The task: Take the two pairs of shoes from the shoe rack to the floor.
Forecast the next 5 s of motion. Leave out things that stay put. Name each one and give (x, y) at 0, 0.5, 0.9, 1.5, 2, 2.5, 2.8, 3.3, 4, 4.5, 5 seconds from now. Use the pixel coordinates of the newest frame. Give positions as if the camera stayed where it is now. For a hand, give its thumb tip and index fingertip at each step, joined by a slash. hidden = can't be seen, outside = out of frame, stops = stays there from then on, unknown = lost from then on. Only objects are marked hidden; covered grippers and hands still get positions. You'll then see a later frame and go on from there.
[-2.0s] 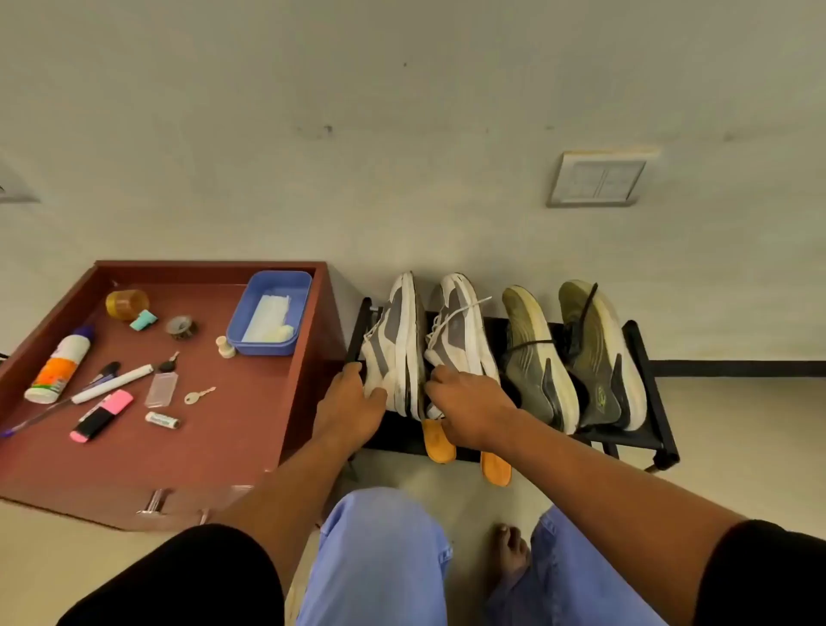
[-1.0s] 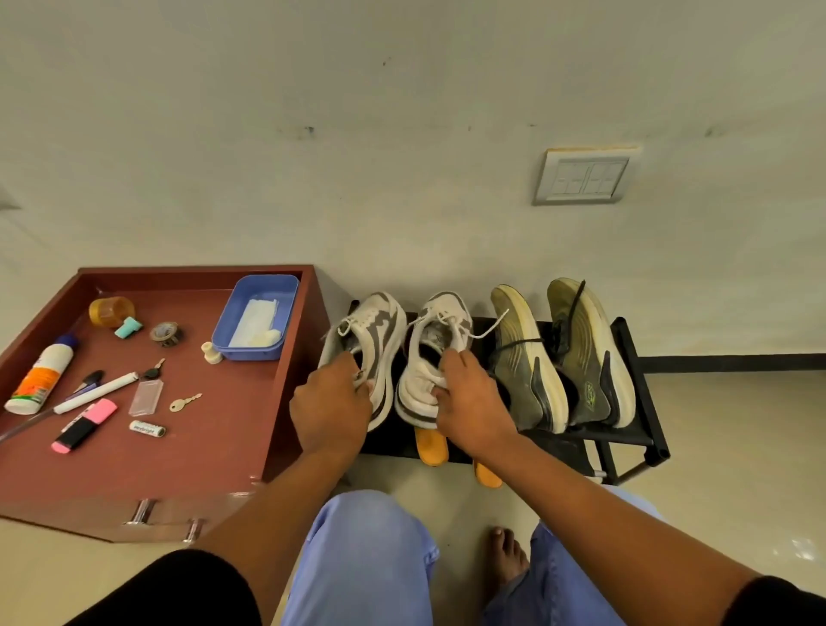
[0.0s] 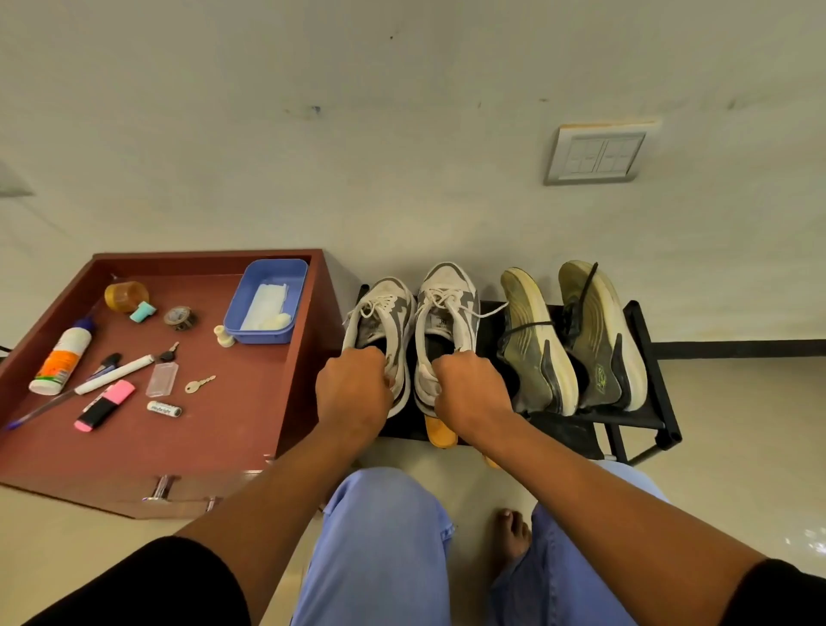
white and grey sneaker: (378, 341) (263, 311) hidden outside outside outside outside outside outside stops
white and grey sneaker: (447, 330) (400, 279) (86, 291) outside outside outside outside outside outside stops
left hand: (386, 371)/(379, 371) (306, 345)/(292, 349) outside outside outside outside outside outside (130, 574)/(155, 543) (482, 427)/(470, 409) (536, 403)/(512, 383)
right hand: (452, 392)/(451, 389) (393, 353)/(394, 362) (148, 398)/(136, 419) outside outside outside outside outside (165, 534)/(171, 510) (523, 424)/(512, 402) (611, 422)/(589, 395)

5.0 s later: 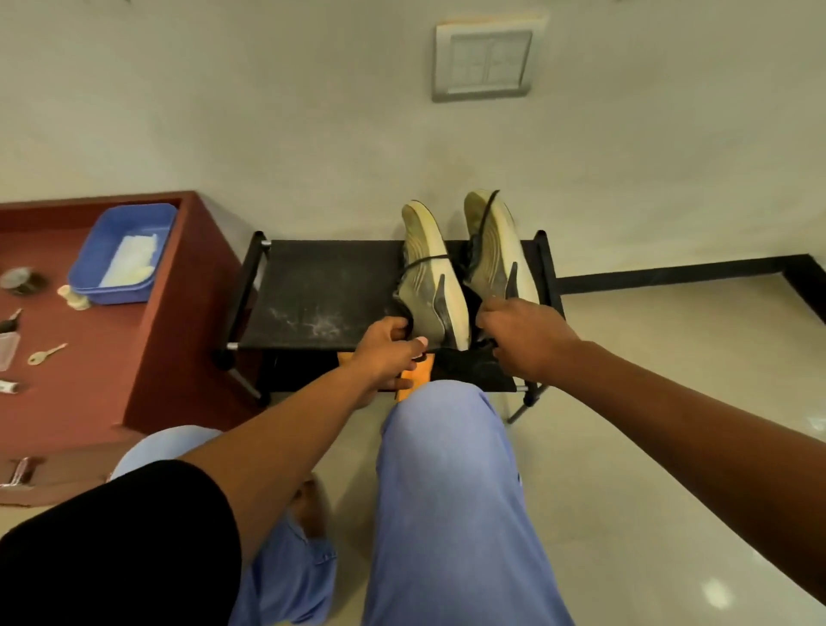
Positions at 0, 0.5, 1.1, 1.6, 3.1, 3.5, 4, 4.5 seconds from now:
olive green sneaker: (431, 278) (432, 274) (442, 287) (434, 266) outside outside outside outside
olive green sneaker: (499, 261) (507, 256) (511, 269) (495, 267) outside outside (84, 577) (82, 583)
left hand: (426, 339)/(407, 321) (417, 325)/(417, 312) (442, 344)/(438, 323) (421, 340)/(418, 319) outside outside outside outside/(87, 625)
right hand: (499, 351)/(480, 326) (501, 338)/(484, 314) (474, 332)/(489, 313) (490, 337)/(487, 325) outside outside (109, 610)/(92, 607) (86, 620)/(81, 615)

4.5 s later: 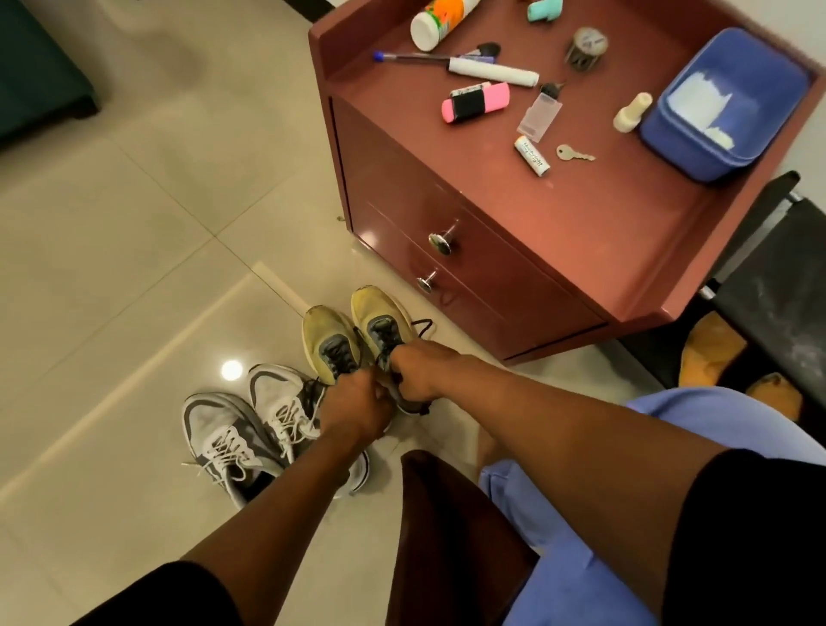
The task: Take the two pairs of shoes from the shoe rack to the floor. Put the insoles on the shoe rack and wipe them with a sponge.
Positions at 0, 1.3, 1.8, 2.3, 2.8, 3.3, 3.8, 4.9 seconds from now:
olive green sneaker: (339, 358) hidden hidden hidden hidden hidden (498, 524) hidden
olive green sneaker: (390, 343) hidden hidden hidden hidden hidden (555, 483) hidden
orange insole: (710, 350) (710, 350) (710, 350) (682, 392) (725, 403) (766, 429) outside outside
orange insole: (774, 394) (774, 394) (774, 394) (730, 453) (749, 450) (789, 464) outside outside
left hand: (391, 395)/(392, 386) outside (737, 432)/(712, 432) (683, 400)/(652, 390) (718, 430)/(704, 417) (752, 465)/(743, 457) outside outside
right hand: (403, 386)/(408, 383) outside (780, 450)/(773, 454) (781, 473)/(784, 495) (807, 467)/(794, 473) outside outside outside

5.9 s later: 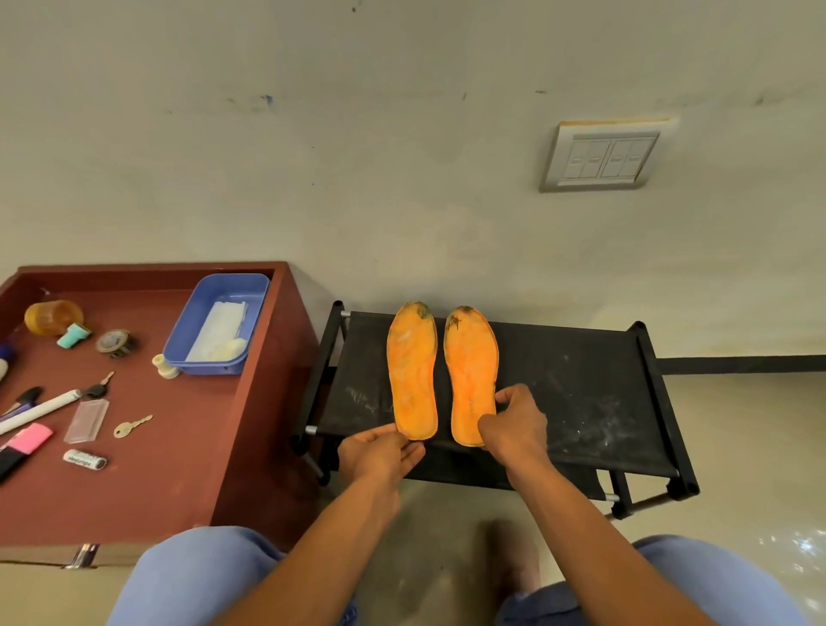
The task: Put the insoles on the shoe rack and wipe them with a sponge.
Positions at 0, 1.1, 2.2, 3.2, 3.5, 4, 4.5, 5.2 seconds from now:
orange insole: (412, 370) (411, 379) (399, 386) (397, 400) stops
orange insole: (471, 374) (469, 385) (457, 391) stops
small white sponge: (227, 348) (227, 348) (227, 348) (227, 348) (227, 348) (221, 350) (287, 308) (447, 351)
left hand: (411, 434)/(407, 432) (389, 441)/(386, 446) (414, 446)/(419, 465) (351, 365)/(340, 359) (363, 368)/(352, 362) unknown
right hand: (483, 421)/(495, 400) (486, 435)/(493, 413) (483, 437)/(484, 417) (266, 319)/(268, 312) (228, 335)/(217, 329) (224, 341)/(212, 341) (293, 310)/(293, 294) (447, 348)/(455, 340)

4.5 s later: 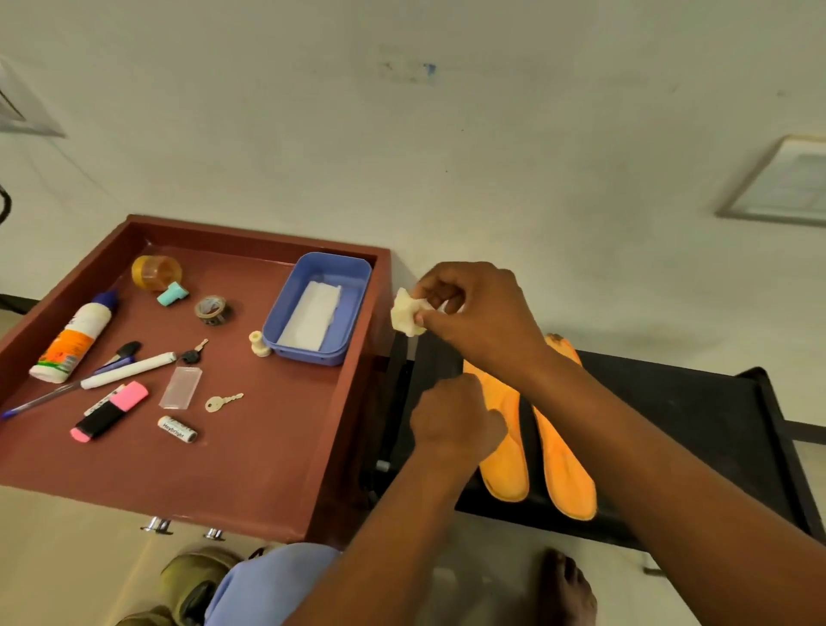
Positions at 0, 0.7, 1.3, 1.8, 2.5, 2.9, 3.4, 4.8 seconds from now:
orange insole: (499, 419) (499, 419) (516, 400) (525, 360) (548, 379) (536, 370) (528, 360) (524, 359)
small white sponge: (409, 312) (571, 387) (550, 384) (560, 343) (541, 354) (532, 348) (518, 357) (500, 380)
left hand: (486, 406)/(471, 394) (494, 430)/(462, 380) (504, 387)/(490, 384) (504, 350)/(504, 335) (527, 325)/(564, 345) (503, 307)/(545, 332) (492, 302)/(539, 329) (494, 303)/(540, 337)
right hand: (415, 316)/(417, 297) (572, 384)/(582, 375) (551, 383)/(561, 378) (560, 344)/(576, 324) (556, 349)/(548, 334) (528, 360)/(533, 331) (523, 368)/(518, 342) (500, 381)/(495, 371)

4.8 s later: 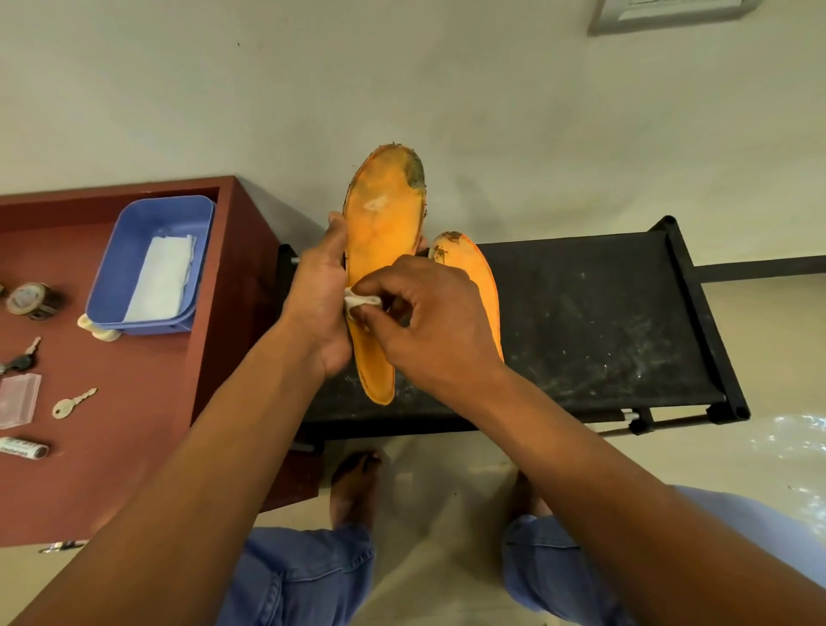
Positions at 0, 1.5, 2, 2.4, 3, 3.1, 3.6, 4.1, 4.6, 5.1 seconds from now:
orange insole: (379, 268) (429, 306) (427, 304) (422, 298) (427, 285) (431, 290) (405, 282) (404, 310) (396, 315) (415, 345)
small white sponge: (360, 301) (477, 221) (447, 238) (438, 242) (459, 232) (487, 222) (411, 266) (432, 239) (398, 265) (422, 266)
left hand: (338, 209)/(412, 238) (422, 238)/(462, 259) (414, 233)/(461, 260) (405, 229)/(459, 255) (399, 221)/(451, 243) (409, 223)/(459, 250) (374, 220)/(432, 240) (380, 206)/(441, 232) (362, 214)/(427, 234) (388, 264)/(415, 252)
right hand: (360, 302)/(355, 292) (476, 213)/(481, 208) (444, 228)/(451, 231) (436, 238)/(437, 230) (457, 225)/(462, 227) (484, 214)/(489, 213) (407, 263)/(410, 261) (431, 240)/(431, 229) (397, 267)/(399, 252) (419, 262)/(426, 248)

